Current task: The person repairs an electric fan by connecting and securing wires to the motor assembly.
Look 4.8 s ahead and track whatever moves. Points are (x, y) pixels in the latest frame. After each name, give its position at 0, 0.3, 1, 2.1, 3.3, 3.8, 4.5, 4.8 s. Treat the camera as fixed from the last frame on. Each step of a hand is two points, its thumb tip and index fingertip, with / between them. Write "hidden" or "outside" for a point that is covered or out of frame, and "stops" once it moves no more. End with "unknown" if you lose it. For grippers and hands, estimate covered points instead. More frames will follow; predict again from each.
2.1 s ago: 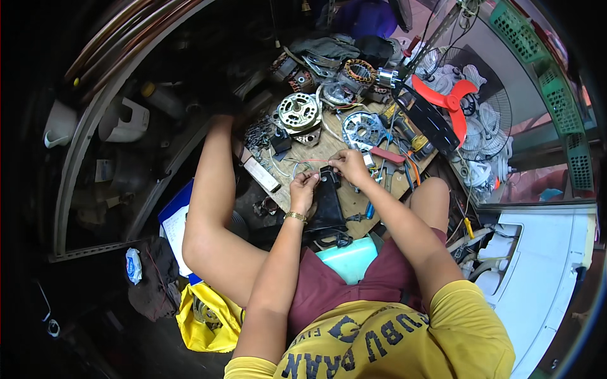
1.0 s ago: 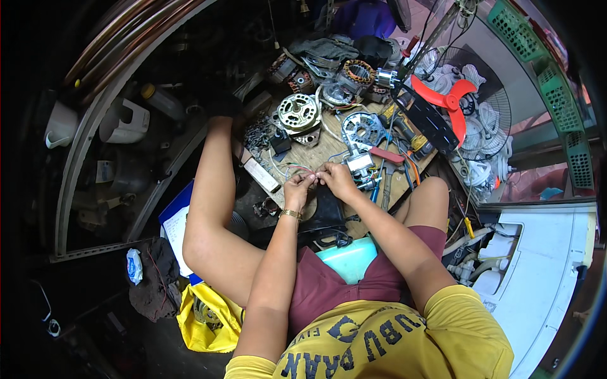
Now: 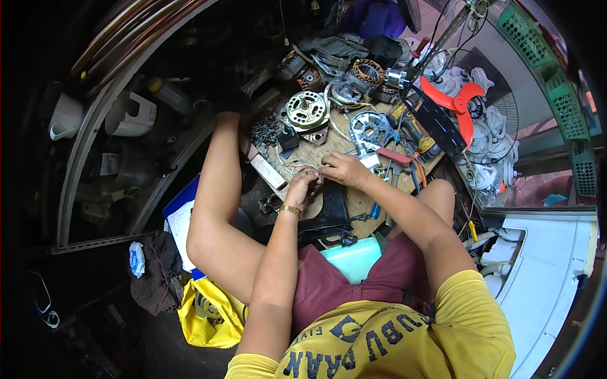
thin colored motor wires: (308, 168) (306, 168) (309, 163) (314, 161) (318, 159) (312, 162) (315, 160) (310, 161)

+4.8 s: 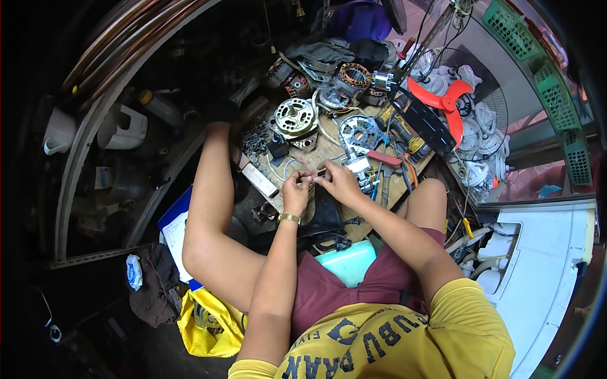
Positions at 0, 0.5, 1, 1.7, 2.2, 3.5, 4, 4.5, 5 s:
black electrical tape roll: hidden hidden hidden hidden hidden (303, 184) (303, 184) (310, 191) (343, 197)
left hand: (308, 178)/(309, 176) (311, 175)/(311, 173) (310, 176)/(310, 174) (312, 176)/(313, 170) (313, 176)/(314, 173) (306, 171)/(308, 170) (300, 202)/(299, 199) (312, 199)/(310, 197) (346, 214)/(338, 211)
right hand: (318, 175)/(319, 176) (316, 172)/(315, 178) (314, 174)/(312, 173) (313, 172)/(311, 173) (316, 176)/(314, 178) (338, 171)/(338, 170) (365, 181)/(365, 180) (359, 188)/(355, 186) (357, 194)/(347, 195)

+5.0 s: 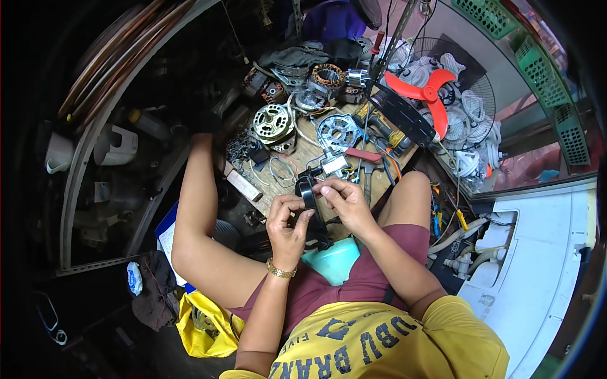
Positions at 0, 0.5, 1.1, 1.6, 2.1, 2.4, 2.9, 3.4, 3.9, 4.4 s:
black electrical tape roll: (307, 194) (301, 205) (301, 208) (304, 212) (307, 214) (308, 213) (310, 213) (308, 208) (306, 205) (297, 192)
left hand: (312, 211)/(304, 208) (309, 215)/(305, 213) (309, 220)/(308, 215) (309, 228)/(311, 223) (312, 232)/(312, 228) (312, 230)/(311, 226) (309, 233)/(311, 227) (310, 228)/(311, 222) (311, 220)/(307, 217) (294, 205)/(295, 202)
right hand: (321, 191)/(314, 193) (315, 205)/(314, 197) (320, 208)/(322, 201) (324, 214)/(326, 207) (324, 218)/(327, 210) (326, 212)/(330, 204) (328, 218)/(330, 210) (324, 213)/(328, 204) (318, 206)/(322, 195) (322, 203)/(322, 189)

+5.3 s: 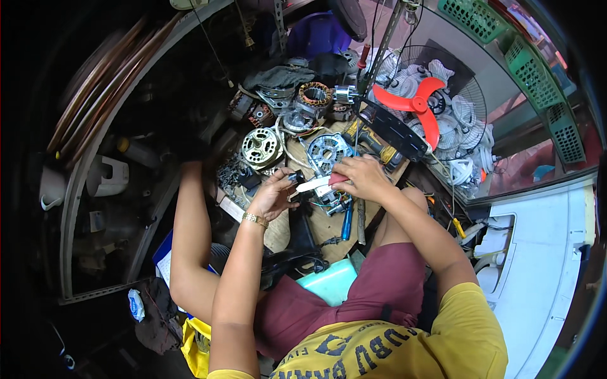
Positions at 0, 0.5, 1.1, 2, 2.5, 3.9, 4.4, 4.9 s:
thin colored motor wires: (272, 198) (272, 198) (272, 198) (272, 193) (281, 194) (287, 189) (274, 194) (276, 192)
black electrical tape roll: (295, 177) (289, 181) (255, 180) (260, 194) stops
red-handled knife: (324, 181) (317, 176) (342, 154) (329, 173) stops
short black tape strip: hidden hidden hidden (298, 187) (295, 190) (292, 192) stops
left hand: (291, 180)/(292, 174) (289, 182)/(288, 179) (256, 196)/(247, 180) (277, 195)/(269, 193) (288, 195)/(289, 189) (294, 199)/(295, 196) (281, 200)/(284, 196) (282, 198)/(281, 195)
right hand: (336, 189)/(336, 172) (326, 183)/(328, 169) (350, 166)/(355, 153) (300, 189)/(299, 184) (298, 194)/(299, 190) (296, 195)/(293, 189) (287, 196)/(285, 191) (290, 196)/(291, 191)

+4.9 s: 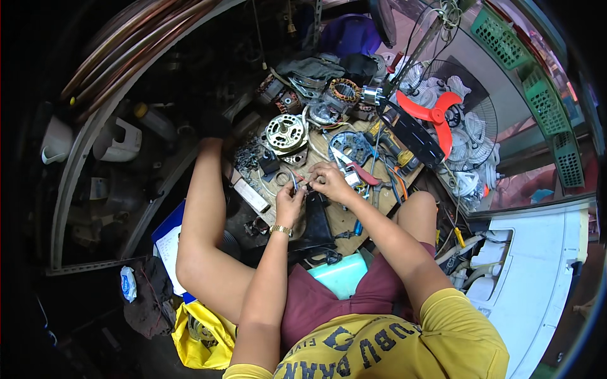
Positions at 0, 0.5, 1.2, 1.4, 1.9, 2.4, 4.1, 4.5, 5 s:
left hand: (301, 187)/(300, 184) (301, 188)/(297, 190) (298, 185)/(302, 184) (303, 185)/(306, 184) (309, 187)/(310, 186) (310, 191)/(311, 192) (302, 193)/(300, 190) stops

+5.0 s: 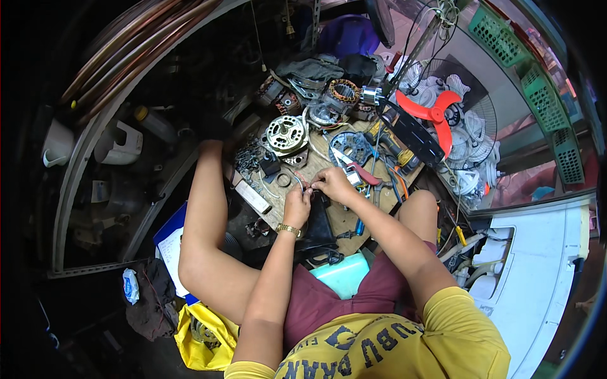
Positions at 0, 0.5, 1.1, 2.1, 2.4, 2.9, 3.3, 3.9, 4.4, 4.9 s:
thin colored motor wires: (301, 181) (295, 188) (296, 189) (297, 187) (297, 188) (287, 190) (294, 189) (295, 189) (295, 184) (300, 186)
short black tape strip: (310, 188) (308, 190) (307, 189) (309, 187) (309, 188) (298, 187) (303, 190) (304, 189) (308, 188) (304, 192)
left hand: (311, 190)/(308, 189) (305, 191)/(305, 192) (305, 193)/(304, 189) (309, 188)/(307, 187) (310, 191)/(307, 190) (295, 190)/(295, 190) (300, 192)/(299, 184) (305, 193)/(305, 189) (301, 188)/(305, 191) (302, 195)/(305, 194)
right hand: (314, 186)/(313, 183) (313, 188)/(311, 185) (311, 190)/(312, 183) (311, 186)/(313, 186) (308, 186)/(309, 187) (308, 192)/(306, 181) (307, 192)/(306, 189) (306, 191)/(305, 189) (312, 187)/(309, 184) (307, 197)/(305, 190)

